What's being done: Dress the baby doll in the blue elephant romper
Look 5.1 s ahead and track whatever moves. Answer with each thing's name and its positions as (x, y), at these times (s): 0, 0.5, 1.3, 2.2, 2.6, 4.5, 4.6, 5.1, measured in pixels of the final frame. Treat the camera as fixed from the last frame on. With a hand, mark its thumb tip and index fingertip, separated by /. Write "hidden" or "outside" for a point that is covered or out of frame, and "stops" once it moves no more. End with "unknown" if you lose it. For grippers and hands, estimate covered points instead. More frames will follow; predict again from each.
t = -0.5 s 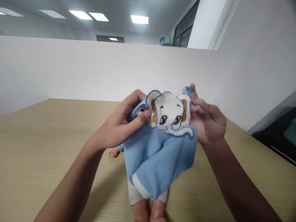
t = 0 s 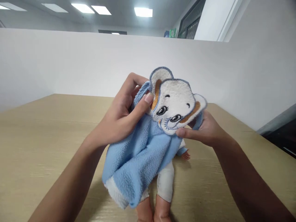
blue elephant romper: (150, 139) (165, 153) (161, 157) (167, 143) (166, 143) (151, 201) (152, 204) (151, 190)
left hand: (155, 95)/(150, 94) (166, 129)/(158, 121) (155, 124)/(157, 119) (141, 156)/(144, 142) (155, 148)/(150, 147) (141, 206)/(141, 198) (142, 209)/(141, 203) (133, 193)/(131, 174)
right hand: (179, 133)/(174, 117) (185, 156)/(167, 130) (180, 175)/(159, 153) (182, 153)/(158, 133) (170, 162)/(156, 128) (150, 201)/(145, 188) (149, 204)/(146, 188) (155, 196)/(152, 188)

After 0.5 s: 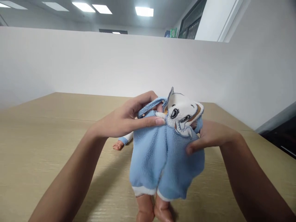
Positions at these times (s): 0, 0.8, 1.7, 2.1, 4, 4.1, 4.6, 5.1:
blue elephant romper: (166, 148) (162, 152) (167, 138) (166, 138) (151, 195) (152, 198) (151, 185) (151, 170)
left hand: (167, 123)/(159, 116) (156, 119)/(158, 115) (142, 150)/(145, 138) (156, 142)/(151, 142) (142, 199)/(141, 192) (142, 202)/(142, 197) (134, 187)/(131, 170) (132, 165)/(135, 152)
right hand: (184, 150)/(167, 127) (180, 168)/(160, 149) (182, 147)/(158, 128) (170, 156)/(156, 124) (150, 195)/(146, 182) (150, 197)/(146, 183) (155, 190)/(152, 182) (153, 183)/(147, 158)

